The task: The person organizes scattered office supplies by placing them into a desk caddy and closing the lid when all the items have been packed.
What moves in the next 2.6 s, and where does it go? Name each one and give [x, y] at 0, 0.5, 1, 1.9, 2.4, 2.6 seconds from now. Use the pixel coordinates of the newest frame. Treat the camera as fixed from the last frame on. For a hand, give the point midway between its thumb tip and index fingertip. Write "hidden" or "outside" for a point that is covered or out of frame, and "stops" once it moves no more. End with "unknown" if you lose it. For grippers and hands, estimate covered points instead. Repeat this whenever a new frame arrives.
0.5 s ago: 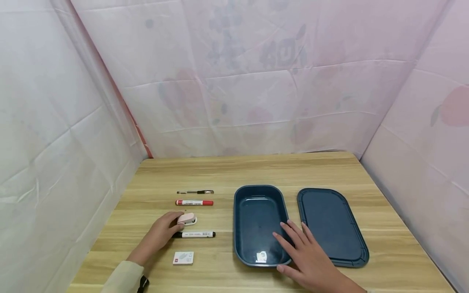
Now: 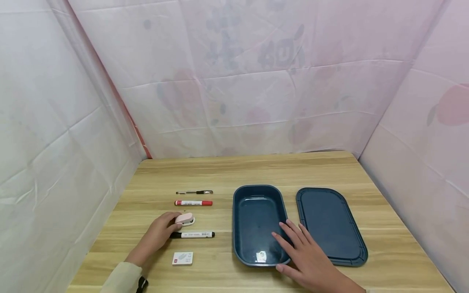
small pink stapler: [185, 219] [189, 216] [203, 208] [230, 196] [247, 196] [250, 197]
left hand: [184, 222] [189, 217] [202, 212] [232, 199] [247, 198] [251, 200]

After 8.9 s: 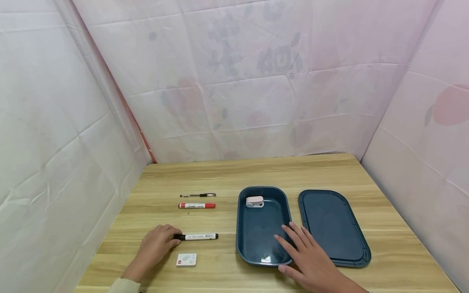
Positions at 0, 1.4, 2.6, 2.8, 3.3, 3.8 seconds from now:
white marker with black cap: [196, 237] [203, 223] [240, 214] [243, 213] [251, 207] [258, 207]
left hand: [183, 241] [190, 227] [226, 218] [229, 217] [239, 211] [247, 210]

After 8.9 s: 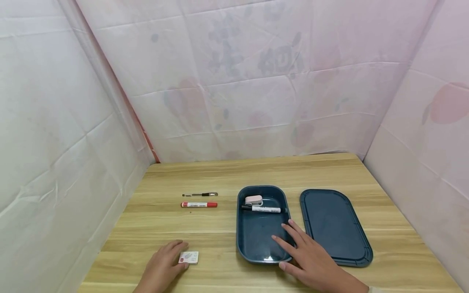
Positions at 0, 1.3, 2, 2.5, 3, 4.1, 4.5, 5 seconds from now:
small white staple box: [188, 257] [199, 247] [216, 227] [233, 216] [248, 209] [270, 197] [270, 195] [273, 196]
left hand: [191, 259] [201, 252] [219, 231] [237, 219] [252, 210] [273, 198] [274, 196] [277, 199]

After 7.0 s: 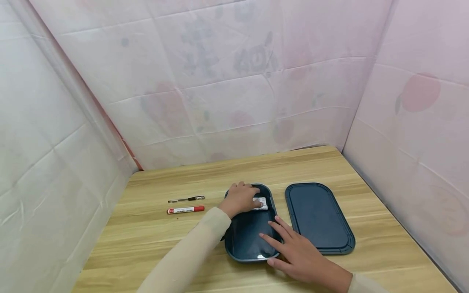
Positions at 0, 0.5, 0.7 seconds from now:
left hand: [266, 200] [256, 197] [243, 195]

